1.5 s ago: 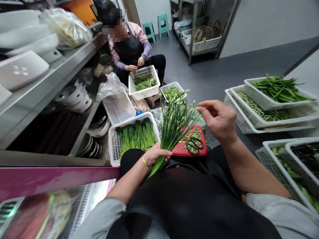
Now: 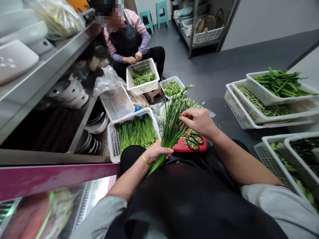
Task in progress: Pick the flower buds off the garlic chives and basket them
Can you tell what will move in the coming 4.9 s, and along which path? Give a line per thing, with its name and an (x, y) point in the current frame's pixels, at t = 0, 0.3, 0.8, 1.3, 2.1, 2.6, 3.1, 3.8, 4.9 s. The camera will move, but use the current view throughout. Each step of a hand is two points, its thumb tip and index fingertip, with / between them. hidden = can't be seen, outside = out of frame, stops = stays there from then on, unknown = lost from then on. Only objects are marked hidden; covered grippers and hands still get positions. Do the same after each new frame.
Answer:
bunch of garlic chives: (170, 133) (172, 133) (171, 134) (172, 133) (172, 133) (174, 132) (178, 131) (175, 136) (175, 136)
left hand: (175, 152)/(172, 149) (176, 154)/(171, 151) (173, 153)/(172, 153) (174, 154)/(170, 152) (175, 150)/(175, 140) (172, 149)/(173, 141) (169, 148)/(171, 139) stops
right hand: (179, 117)/(179, 119) (179, 119)/(181, 121) (182, 121)/(181, 123) (185, 115)/(184, 111) (174, 123)/(180, 128) (177, 123)/(184, 128) (193, 112)/(195, 113) (179, 128)/(186, 128) (187, 129)/(187, 123)

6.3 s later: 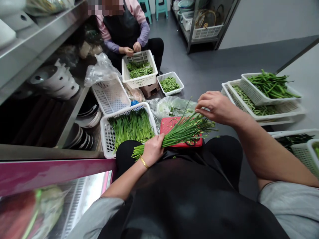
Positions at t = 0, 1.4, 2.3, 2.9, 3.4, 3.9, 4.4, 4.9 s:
bunch of garlic chives: (174, 135) (175, 138) (165, 142) (155, 147) (160, 137) (156, 106) (175, 124) (174, 122)
left hand: (161, 144)/(164, 136) (160, 144)/(165, 134) (159, 155)/(160, 149) (159, 162)/(158, 158) (160, 148)/(173, 145) (169, 110)/(165, 113) (185, 133)/(179, 134) (178, 130)/(176, 128)
right hand: (190, 112)/(191, 113) (196, 128)/(195, 130) (177, 134)/(172, 129) (160, 131)/(160, 133) (159, 130)/(160, 130) (189, 116)/(173, 116) (166, 115)/(165, 116) (184, 73)/(185, 84)

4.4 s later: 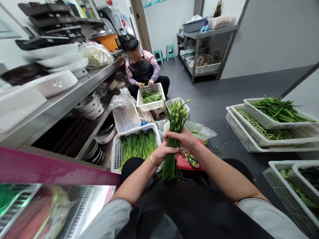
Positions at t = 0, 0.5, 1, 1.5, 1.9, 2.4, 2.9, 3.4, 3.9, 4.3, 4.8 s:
bunch of garlic chives: (173, 141) (172, 139) (165, 137) (159, 137) (163, 143) (170, 148) (170, 149) (176, 153) (174, 155) (169, 154) (165, 142)
black scissors: (190, 158) (190, 158) (189, 153) (190, 154) (209, 169) (203, 158) (203, 155) (203, 156) (207, 156) (206, 152) (192, 153)
left hand: (181, 149)/(179, 151) (175, 146)/(176, 145) (171, 140)/(167, 142) (165, 135)/(161, 140) (170, 143)/(166, 147) (178, 152)/(170, 156) (177, 154)/(168, 159) (181, 160)/(172, 164) (181, 161)/(171, 165) (177, 157)/(168, 163) (175, 142)/(171, 145)
right hand: (165, 133)/(166, 135) (176, 105)/(180, 111) (195, 154)/(197, 153) (194, 157)/(195, 156) (205, 176)/(215, 174) (198, 159)/(198, 158) (198, 160)/(203, 165) (197, 158)/(197, 157) (200, 162)/(204, 166) (199, 154)/(206, 162) (192, 147)/(193, 147)

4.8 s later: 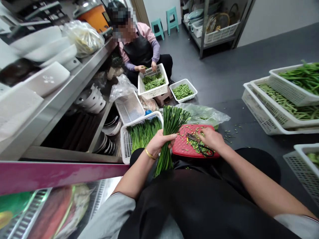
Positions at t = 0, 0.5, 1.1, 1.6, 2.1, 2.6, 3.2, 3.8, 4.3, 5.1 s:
bunch of garlic chives: (168, 135) (170, 138) (173, 139) (172, 140) (174, 141) (175, 141) (173, 139) stops
black scissors: (200, 144) (196, 150) stops
left hand: (180, 135)/(176, 137) (179, 139)/(172, 143) (186, 142)/(176, 145) (184, 141)/(174, 145) (188, 147)/(178, 149) (189, 146)/(179, 149) (184, 140)/(176, 145) (188, 143)/(179, 145) (182, 144)/(178, 144) (184, 146)/(179, 145)
right hand: (200, 136)/(202, 135) (191, 128)/(191, 131) (185, 129)/(194, 133) (194, 133)/(196, 136) (191, 126)/(191, 128) (197, 123)/(196, 122) (188, 132)/(187, 132) (177, 136)/(181, 134) (178, 139)/(181, 139) (177, 131)/(176, 124)

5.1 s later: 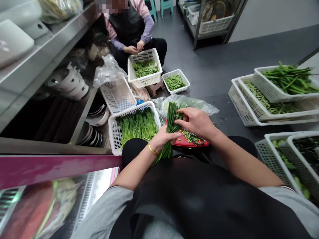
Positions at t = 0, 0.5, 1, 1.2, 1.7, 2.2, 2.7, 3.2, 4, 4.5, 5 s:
bunch of garlic chives: (169, 129) (168, 128) (168, 128) (169, 127) (179, 123) (182, 129) (179, 130) (181, 131) (185, 134) stops
left hand: (185, 134)/(178, 134) (180, 127)/(172, 131) (184, 127)/(173, 133) (185, 129)/(175, 130) (195, 126)/(186, 126) (195, 133)/(188, 129) (188, 134)/(188, 124) (188, 134)/(187, 130) (199, 144)/(184, 142) (198, 140)/(180, 145) (198, 140)/(180, 145)
right hand: (175, 120)/(174, 113) (182, 122)/(182, 124) (175, 120)/(174, 113) (178, 119)/(175, 120) (217, 121)/(210, 126) (191, 125)/(188, 126) (187, 130)/(188, 131) (187, 132)/(187, 134) (206, 121)/(203, 122) (231, 111)/(223, 121) (209, 126)/(208, 129)

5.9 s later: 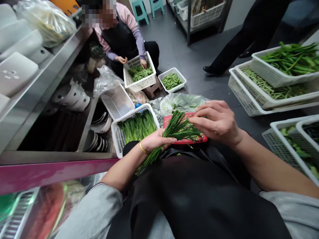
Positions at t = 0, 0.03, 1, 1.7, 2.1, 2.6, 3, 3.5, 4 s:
bunch of garlic chives: (166, 135) (166, 136) (168, 137) (166, 137) (167, 137) (167, 135) (168, 132) (162, 130) (168, 136)
left hand: (179, 140)/(173, 145) (179, 141)/(174, 145) (181, 143)/(182, 142) (177, 142)/(173, 143) (181, 142)/(173, 144) (177, 138)/(177, 138) (178, 135)/(170, 137) (173, 134)/(163, 138) (178, 144)/(168, 146)
right hand: (191, 122)/(186, 124) (191, 122)/(188, 124) (202, 113)/(196, 118) (195, 107)/(193, 112) (178, 121)/(180, 121) (180, 127)/(182, 126) (179, 118)/(178, 119) (204, 147)/(200, 138) (201, 114)/(202, 123)

